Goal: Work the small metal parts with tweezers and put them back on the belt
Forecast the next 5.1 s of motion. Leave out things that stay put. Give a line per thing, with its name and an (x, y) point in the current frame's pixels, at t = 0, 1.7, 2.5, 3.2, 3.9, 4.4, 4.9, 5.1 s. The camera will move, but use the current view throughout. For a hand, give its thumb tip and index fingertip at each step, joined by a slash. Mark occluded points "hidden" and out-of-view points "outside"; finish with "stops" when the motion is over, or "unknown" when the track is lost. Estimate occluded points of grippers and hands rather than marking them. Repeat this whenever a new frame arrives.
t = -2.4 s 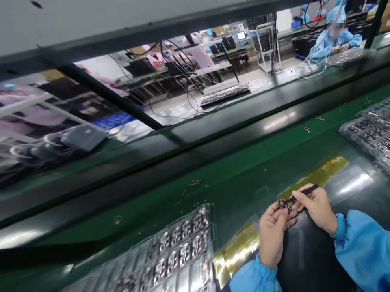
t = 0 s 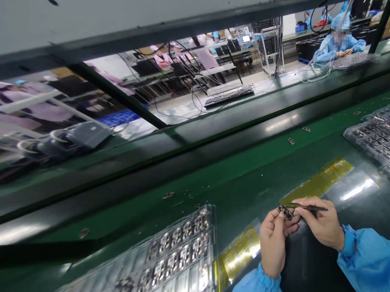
black tweezers: (310, 208) (317, 240) (317, 241) (331, 232) (319, 189) (326, 183) (310, 196) (305, 199)
small metal part: (286, 213) (210, 176) stops
small metal part: (291, 141) (291, 141) (291, 141) (291, 141) hidden hidden (288, 210) (285, 211)
left hand: (285, 211)/(287, 212) outside/(316, 291) (296, 269)/(305, 248) (293, 271)/(305, 249) (259, 156)/(252, 157) unknown
right hand: (297, 212)/(295, 210) (307, 251)/(311, 254) (309, 257)/(310, 255) (319, 247)/(319, 248) (309, 193)/(313, 194) (316, 184)/(319, 189) (301, 193)/(303, 198) (296, 197)/(298, 201)

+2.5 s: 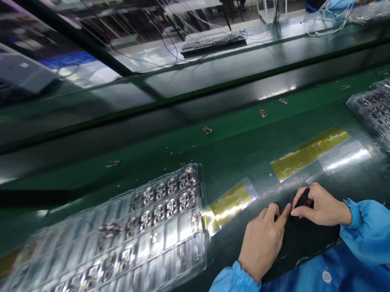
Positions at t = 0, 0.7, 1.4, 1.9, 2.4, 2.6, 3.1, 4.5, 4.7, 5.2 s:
black tweezers: (302, 200) (317, 193) (312, 154) (321, 149) (301, 161) (296, 163) (295, 163) (313, 160) (314, 161) (316, 155)
small metal part: (263, 114) (263, 114) hidden hidden (278, 168) (274, 170) (272, 172) (270, 175) (255, 163) (210, 116)
left hand: (279, 220)/(289, 205) (276, 222)/(289, 206) (249, 120)/(241, 120) unknown
right hand: (292, 212)/(294, 211) (304, 204)/(304, 206) (302, 156)/(305, 159) (311, 148)/(313, 154) (292, 157)/(293, 162) (286, 161)/(288, 165) (284, 162)/(287, 166) (300, 160)/(298, 156) (302, 160)/(300, 154) (304, 157)/(306, 152)

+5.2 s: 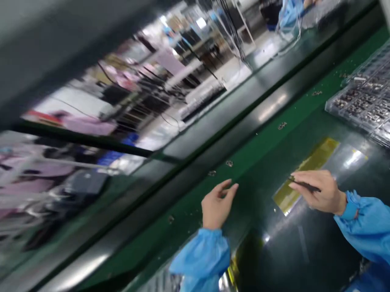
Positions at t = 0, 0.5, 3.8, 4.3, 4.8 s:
black tweezers: (305, 185) (342, 157) (312, 188) (315, 175) (313, 173)
small metal part: (229, 163) (229, 163) (279, 223) (299, 184) (302, 177)
left hand: (236, 190)/(231, 186) (362, 256)/(339, 211) (281, 231)/(280, 223) (280, 186)/(278, 178) (241, 159)/(243, 160)
right hand: (295, 190)/(294, 186) (321, 157)/(324, 151) (305, 198)/(296, 180) (298, 180)/(294, 172) (299, 174)/(293, 166)

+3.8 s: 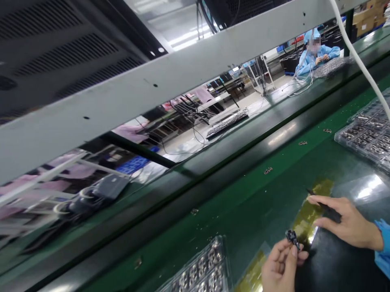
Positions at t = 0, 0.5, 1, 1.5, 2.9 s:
black tweezers: (325, 207) (327, 193) (325, 191) (327, 202) (354, 187)
small metal part: (293, 238) (311, 202) (311, 197) (313, 212) (345, 204)
left hand: (295, 249)/(292, 244) (293, 204)/(291, 197) (256, 176)/(258, 178) outside (317, 215)/(311, 192)
right hand: (317, 217)/(309, 198) (311, 197)/(308, 189) (313, 191)/(307, 183) (314, 205)/(311, 193) (345, 195)/(342, 187)

